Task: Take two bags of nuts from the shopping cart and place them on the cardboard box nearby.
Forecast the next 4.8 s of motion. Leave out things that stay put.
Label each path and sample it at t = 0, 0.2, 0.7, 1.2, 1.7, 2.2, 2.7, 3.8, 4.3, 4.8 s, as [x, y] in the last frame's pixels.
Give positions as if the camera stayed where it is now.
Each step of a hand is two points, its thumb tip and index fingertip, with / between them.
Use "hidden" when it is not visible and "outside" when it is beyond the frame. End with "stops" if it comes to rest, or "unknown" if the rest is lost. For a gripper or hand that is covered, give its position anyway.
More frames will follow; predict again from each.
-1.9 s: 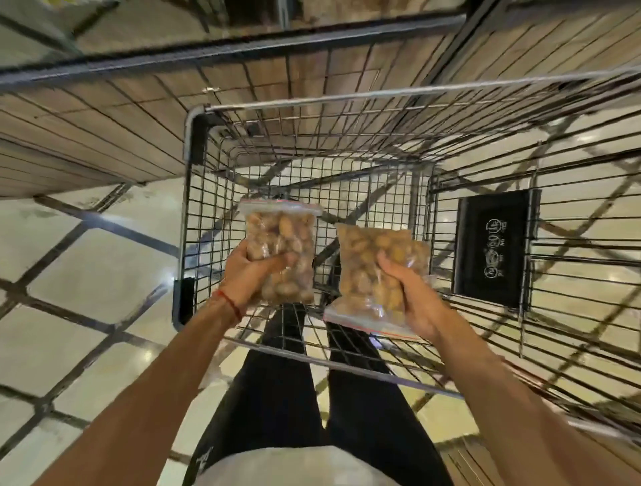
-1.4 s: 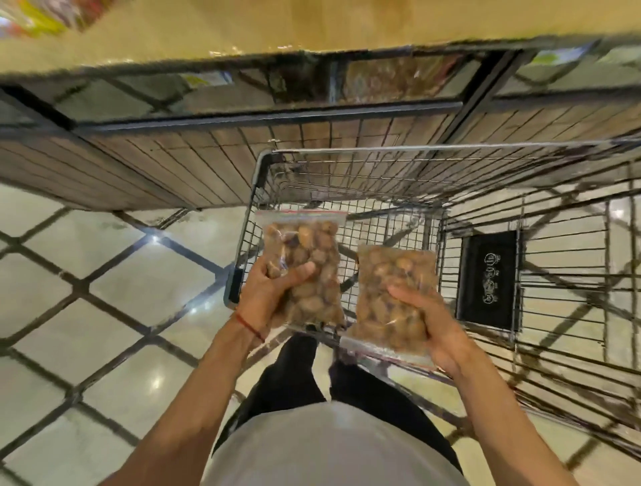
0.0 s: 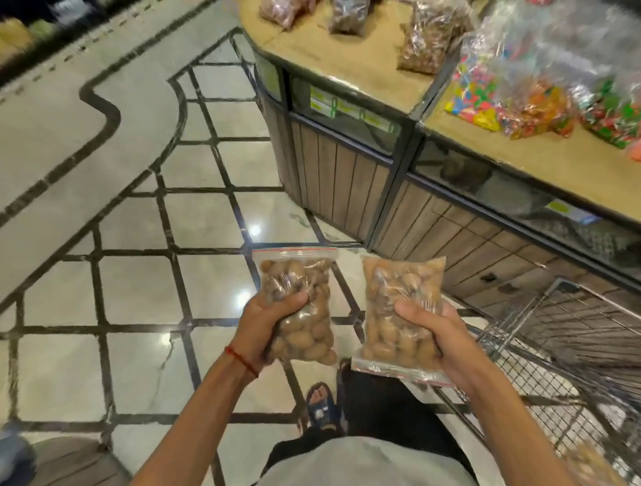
zip bag of light brown nuts: [297, 306] [292, 259] [303, 129] [326, 40] [352, 2] outside outside outside stops
zip bag of light brown nuts: [403, 317] [389, 266] [382, 148] [385, 91] [409, 40] outside outside outside [413, 3] outside
left hand: [308, 293]/[301, 292] [300, 245]/[296, 249] [312, 121]/[308, 127] [332, 43]/[334, 37] [359, 5]/[361, 4] outside outside outside outside outside
right hand: [392, 309]/[392, 293] [378, 250]/[379, 240] [371, 112]/[374, 125] [374, 46]/[387, 61] outside/[410, 6] outside outside outside outside outside

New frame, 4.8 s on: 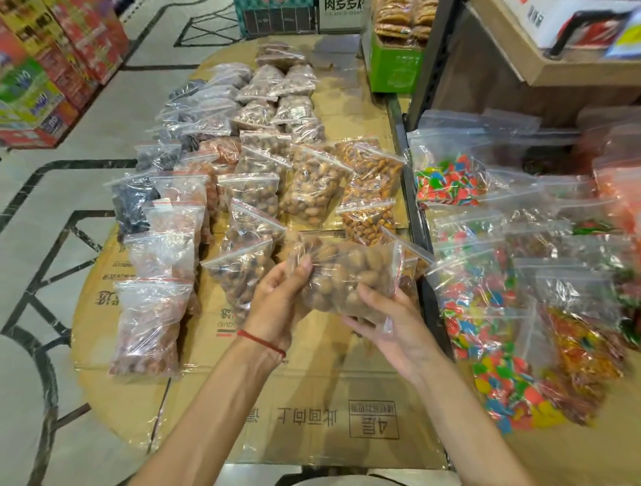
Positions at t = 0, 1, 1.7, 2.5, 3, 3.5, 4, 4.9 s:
zip bag of light brown nuts: [346, 278] [322, 253] [311, 234] [310, 222] [309, 225] [309, 225] [309, 225] hidden
left hand: [313, 267]/[318, 268] [314, 237]/[312, 242] [304, 227]/[301, 220] [321, 252]/[311, 233] [348, 318]/[338, 288] [389, 437]/[389, 378] outside outside
right hand: [354, 294]/[356, 275] [337, 239]/[331, 233] [320, 231]/[313, 217] [346, 231]/[343, 216] [380, 316]/[392, 282] [432, 482]/[469, 448] outside unknown

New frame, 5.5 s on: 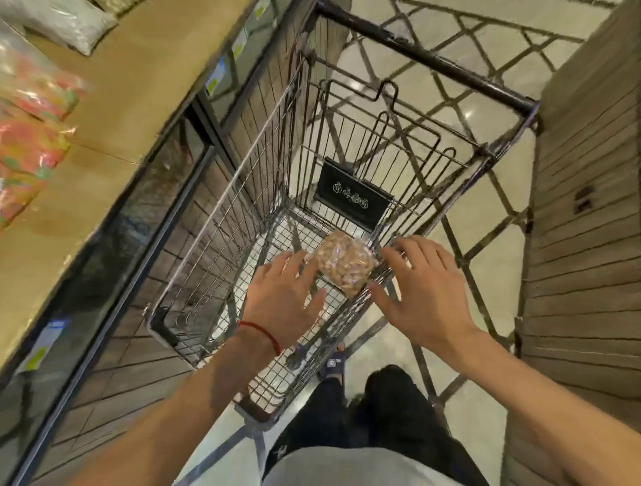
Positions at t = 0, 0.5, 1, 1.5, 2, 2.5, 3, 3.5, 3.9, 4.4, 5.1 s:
zip bag of light brown nuts: hidden hidden hidden hidden [334, 246] [308, 263] [306, 278] [301, 280] [297, 284] [285, 285] [287, 360]
zip bag of light brown nuts with white label: [345, 262] [345, 262] [345, 262] [345, 262] [352, 266] [352, 268] [355, 291] [351, 293] [346, 277] [344, 272] [326, 281]
left hand: [325, 283]/[316, 253] [331, 229]/[317, 214] [313, 236]/[300, 231] [330, 242]/[318, 245] [340, 253]/[323, 252] [314, 267]/[302, 266] [313, 284]/[303, 282] [306, 288]/[299, 281] [309, 283]/[298, 282] [297, 288]/[291, 285] [291, 354]/[282, 347]
right hand: [374, 281]/[388, 251] [360, 215]/[362, 198] [346, 223]/[346, 211] [351, 229]/[356, 222] [352, 228]/[357, 223] [346, 235]/[341, 228] [351, 279]/[336, 261] [351, 276]/[344, 263] [330, 272]/[336, 261] [323, 259]/[324, 260] [327, 290]/[314, 282]

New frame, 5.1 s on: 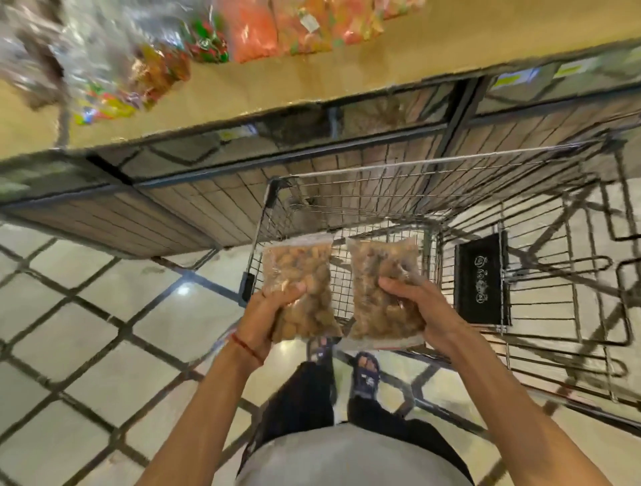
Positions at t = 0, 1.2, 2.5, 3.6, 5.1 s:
zip bag of light brown nuts: [301, 289] outside outside outside outside
zip bag of light brown nuts with white label: [387, 292] [26, 365] outside outside outside
left hand: [307, 287]/[309, 280] outside outside outside outside
right hand: [375, 289]/[376, 276] outside/[15, 354] outside outside outside

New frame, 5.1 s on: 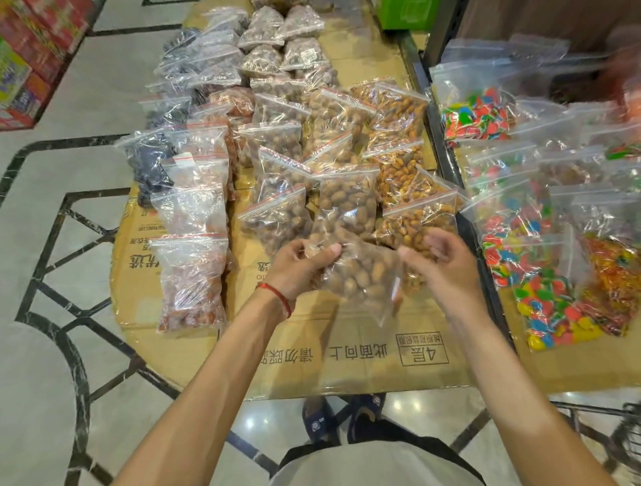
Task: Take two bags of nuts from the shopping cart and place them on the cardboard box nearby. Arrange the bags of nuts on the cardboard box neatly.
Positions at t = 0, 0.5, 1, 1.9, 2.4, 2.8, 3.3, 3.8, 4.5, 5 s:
zip bag of light brown nuts with white label: [361, 273] [361, 277] [365, 257] [358, 255] [348, 250] stops
zip bag of dark round nuts: [268, 140] [268, 140] [268, 140] [268, 140] [268, 140] [268, 140] [268, 140] [282, 150] stops
left hand: [343, 249]/[327, 252] [355, 305]/[327, 279] [348, 261]/[346, 257] [336, 259]/[331, 256] [283, 251]/[276, 233] [236, 191]/[235, 171] [246, 127]/[242, 107] [268, 132]/[260, 122] [275, 125]/[257, 125] [279, 122]/[251, 119]
right hand: [393, 251]/[422, 229] [360, 277]/[359, 275] [357, 262]/[377, 232] [380, 256]/[381, 227] [336, 247]/[351, 220] [277, 195]/[302, 177] [270, 120]/[292, 112] [280, 113]/[308, 111] [277, 114]/[300, 99] [290, 132]/[303, 119]

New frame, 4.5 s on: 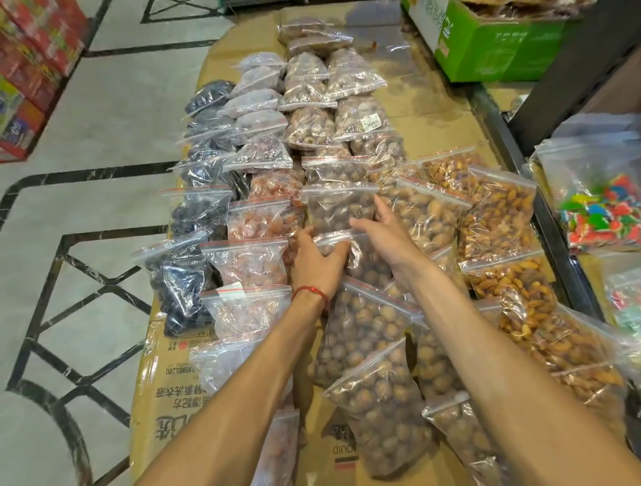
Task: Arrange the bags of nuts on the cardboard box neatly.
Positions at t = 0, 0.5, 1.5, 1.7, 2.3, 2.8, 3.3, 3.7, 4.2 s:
zip bag of dark round nuts: [380, 409] [380, 409] [380, 409] [380, 409] [380, 409] [380, 409] [380, 409] [380, 409] [387, 438]
zip bag of dark round nuts: [361, 323] [361, 323] [365, 321] [364, 325] [355, 322] [355, 323] [354, 328] [352, 319] [352, 352]
left hand: [350, 237]/[318, 225] [356, 236]/[309, 216] [359, 313]/[349, 332] [341, 309]/[336, 323] [331, 310]/[331, 317] [349, 309]/[338, 311] [347, 305]/[331, 297] [347, 299]/[328, 294] [338, 379]/[316, 350]
right hand: [350, 220]/[373, 191] [361, 234]/[372, 210] [402, 307]/[396, 282] [406, 319]/[402, 292] [366, 318]/[379, 302] [349, 317]/[378, 295] [355, 311]/[358, 305] [356, 310]/[366, 295] [378, 380]/[393, 333]

